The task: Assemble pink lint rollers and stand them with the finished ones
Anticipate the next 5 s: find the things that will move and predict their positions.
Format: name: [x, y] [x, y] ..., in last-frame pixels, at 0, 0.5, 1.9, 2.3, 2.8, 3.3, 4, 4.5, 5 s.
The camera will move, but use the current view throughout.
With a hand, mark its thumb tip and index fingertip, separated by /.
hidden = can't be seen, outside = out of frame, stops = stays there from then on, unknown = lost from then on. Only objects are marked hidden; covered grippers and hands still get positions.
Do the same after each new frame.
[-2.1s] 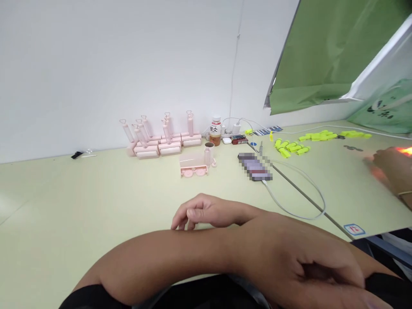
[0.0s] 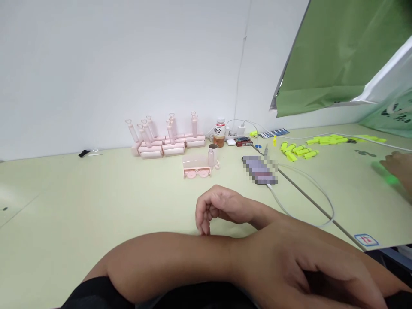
pink lint roller frame: hidden hidden [206, 158] [138, 174] [120, 175] [150, 182] [188, 204] [195, 202] [195, 202]
translucent pink handle tube: hidden hidden [186, 142] [106, 171] [95, 175] [128, 180] [167, 206] [179, 218] [183, 225]
pink heart-shaped handle cap: hidden hidden [162, 121] [75, 169] [67, 176] [103, 179] [147, 211] [163, 237] [171, 251]
white adhesive roll: hidden hidden [210, 168] [158, 174] [142, 172] [173, 179] [199, 196] [201, 189] [201, 182]
clear roller cover: hidden hidden [215, 165] [191, 172] [168, 160] [169, 166] stops
left hand: outside [276, 177]/[257, 187] [177, 137]/[169, 118] [142, 164]/[146, 167] [131, 163]/[133, 168] [154, 169]/[163, 175] [195, 194]/[197, 183] [194, 194]/[188, 179] [190, 189]/[186, 181]
right hand: [209, 198]/[196, 225] [201, 187]/[199, 212] [199, 177]/[196, 172] [185, 186]/[186, 177] [171, 165]/[170, 156] [165, 180]/[168, 176] [194, 204]/[193, 195] [194, 195]/[197, 191] [197, 188]/[197, 182]

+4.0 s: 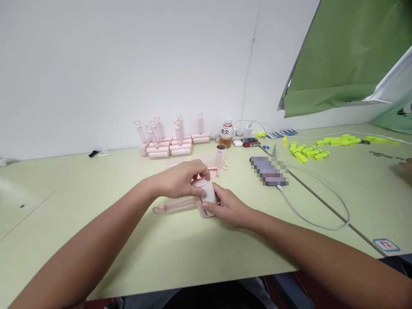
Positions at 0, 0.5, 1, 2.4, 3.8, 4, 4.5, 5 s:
pink lint roller frame: [200, 203] [208, 201] [208, 202] [210, 210] stops
translucent pink handle tube: [178, 205] [191, 217] [194, 224] [205, 233] stops
pink heart-shaped handle cap: [158, 209] [175, 236] [183, 250] [202, 266] stops
white adhesive roll: [209, 197] [212, 189] [212, 182] [208, 190] [225, 168] [228, 167] [227, 168] [216, 173]
round pink end cap: hidden hidden [201, 177] [196, 190] [212, 182] [194, 179] [181, 185] [179, 184]
left hand: [205, 194]/[207, 183] [204, 193]/[198, 179] [200, 189]/[196, 181] [192, 197]/[201, 187] [218, 187]/[218, 184] [198, 180]/[193, 186] [183, 185]/[172, 188] [188, 177]/[187, 176]
right hand: [203, 204]/[202, 195] [204, 195]/[206, 191] [206, 188]/[205, 183] [208, 198]/[201, 183] [222, 165]/[221, 168] [223, 164]/[224, 166] [225, 165]/[223, 167] [211, 183]/[211, 166]

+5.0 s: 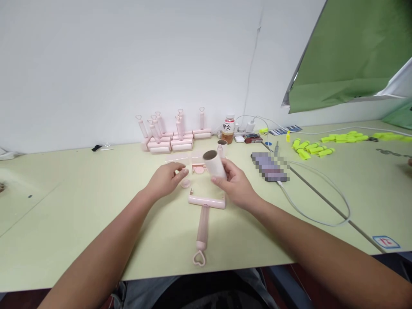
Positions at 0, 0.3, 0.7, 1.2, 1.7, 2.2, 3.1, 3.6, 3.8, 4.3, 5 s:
pink lint roller frame: [207, 202] [207, 202] [205, 200] [204, 200] [205, 177] [198, 197] [204, 194] [177, 167] [181, 169] stops
translucent pink handle tube: [203, 225] [203, 225] [203, 225] [203, 225] [189, 196] [188, 197] [185, 199] [161, 168] [165, 171] hidden hidden
pink heart-shaped handle cap: [200, 256] [200, 256] [200, 255] [200, 257] [174, 208] hidden hidden hidden hidden hidden hidden
white adhesive roll: [215, 167] [197, 173] [156, 156] stops
round pink end cap: [185, 184] [185, 184] [185, 184] [185, 184] [185, 184] [185, 184] [185, 184] [185, 184] [185, 184] [187, 177] [186, 172]
left hand: [188, 171]/[188, 171] [195, 167]/[190, 151] [162, 150]/[153, 145] [187, 185]/[186, 185] [198, 177]/[196, 191] [197, 206]/[202, 206] [195, 208]/[187, 206] [164, 172]/[158, 174] [171, 174]/[162, 176] [188, 180]/[180, 183] [181, 172]/[175, 176]
right hand: [210, 177]/[211, 161] [203, 191]/[199, 168] [203, 204]/[206, 205] [205, 201]/[208, 205] [206, 187]/[210, 186] [203, 198]/[208, 200] [202, 198]/[206, 197] [201, 190]/[201, 185] [201, 193]/[201, 188] [200, 196]/[201, 193] [200, 198]/[200, 195]

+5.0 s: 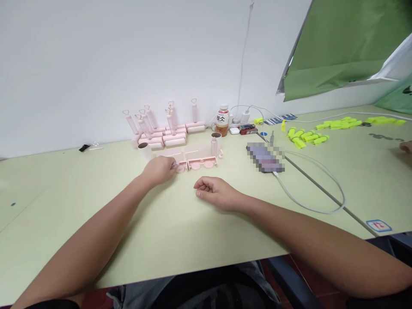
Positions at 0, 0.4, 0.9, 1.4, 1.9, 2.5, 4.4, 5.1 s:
translucent pink handle tube: hidden hidden hidden hidden hidden hidden [136, 158] [147, 157]
left hand: [175, 168]/[169, 172] [167, 178]/[163, 182] [172, 169]/[168, 173] [179, 157]/[176, 154] [190, 170]/[184, 166] [186, 165]/[181, 160] [146, 159]/[141, 164] [208, 200]/[206, 191]
right hand: [195, 194]/[195, 191] [195, 195]/[195, 192] [195, 196]/[195, 193] [195, 197]/[195, 194] [195, 197]/[194, 194] [211, 166]/[210, 163] [199, 193]/[201, 197] [198, 199]/[208, 201]

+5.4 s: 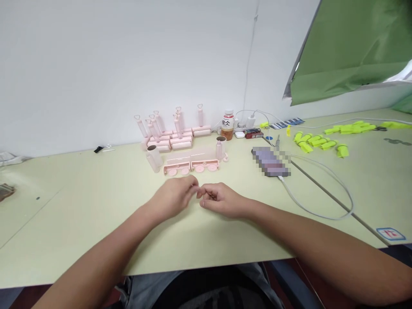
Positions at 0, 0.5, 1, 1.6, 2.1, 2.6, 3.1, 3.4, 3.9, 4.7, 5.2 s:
pink heart-shaped handle cap: [198, 189] hidden hidden hidden hidden hidden hidden hidden hidden [141, 171] hidden
pink lint roller with heart handle: [202, 128] [202, 128] [202, 128] [202, 128] [202, 128] [202, 128] [202, 128] [202, 125] [204, 125] [191, 172] [163, 163]
clear roller cover: hidden hidden hidden hidden hidden hidden hidden hidden hidden [210, 173] [201, 183]
white adhesive roll: [202, 133] [202, 133] [202, 133] [202, 133] [202, 133] [202, 133] [202, 133] [203, 131] [205, 130] [203, 173] [174, 161]
left hand: [195, 187]/[195, 189] [164, 167]/[162, 162] [165, 168]/[163, 162] [161, 166]/[147, 157] [160, 174]/[157, 165] [160, 175]/[162, 165] [174, 116]/[172, 105] [198, 111]/[199, 98] [202, 107]/[201, 107] [200, 172]/[198, 174] [169, 157]/[167, 161]
right hand: [201, 203]/[201, 203] [200, 203]/[199, 203] [201, 204]/[200, 204] [200, 204]/[200, 204] [201, 204]/[200, 204] [201, 204]/[199, 204] [198, 205]/[196, 204] [200, 207]/[195, 204] [200, 209]/[195, 206] [203, 183]/[201, 165] [207, 188]/[201, 171]

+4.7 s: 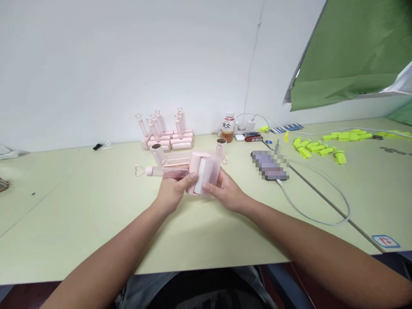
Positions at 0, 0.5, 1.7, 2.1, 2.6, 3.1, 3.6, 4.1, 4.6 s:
pink lint roller with heart handle: [192, 173] [164, 164] [199, 175] [194, 195] [194, 200] [194, 201] [184, 205] [159, 206] [159, 211]
clear roller cover: [211, 175] [201, 185] hidden hidden [207, 170] stops
white adhesive roll: [203, 175] [175, 161] [211, 175] [204, 191] [202, 190] [203, 190] [214, 186] [204, 189] [205, 191]
left hand: [201, 174]/[198, 175] [170, 158]/[168, 162] [205, 183]/[204, 193] [201, 190]/[198, 177] [199, 197]/[189, 178] [200, 201]/[191, 182] [183, 191]/[186, 184] [172, 187]/[175, 188] [185, 189]/[193, 179]
right hand: [204, 185]/[201, 167] [206, 190]/[201, 173] [203, 184]/[205, 174] [204, 205]/[196, 190] [196, 201]/[197, 189] [196, 201]/[198, 189] [207, 201]/[207, 179] [201, 201]/[196, 183] [203, 201]/[197, 188]

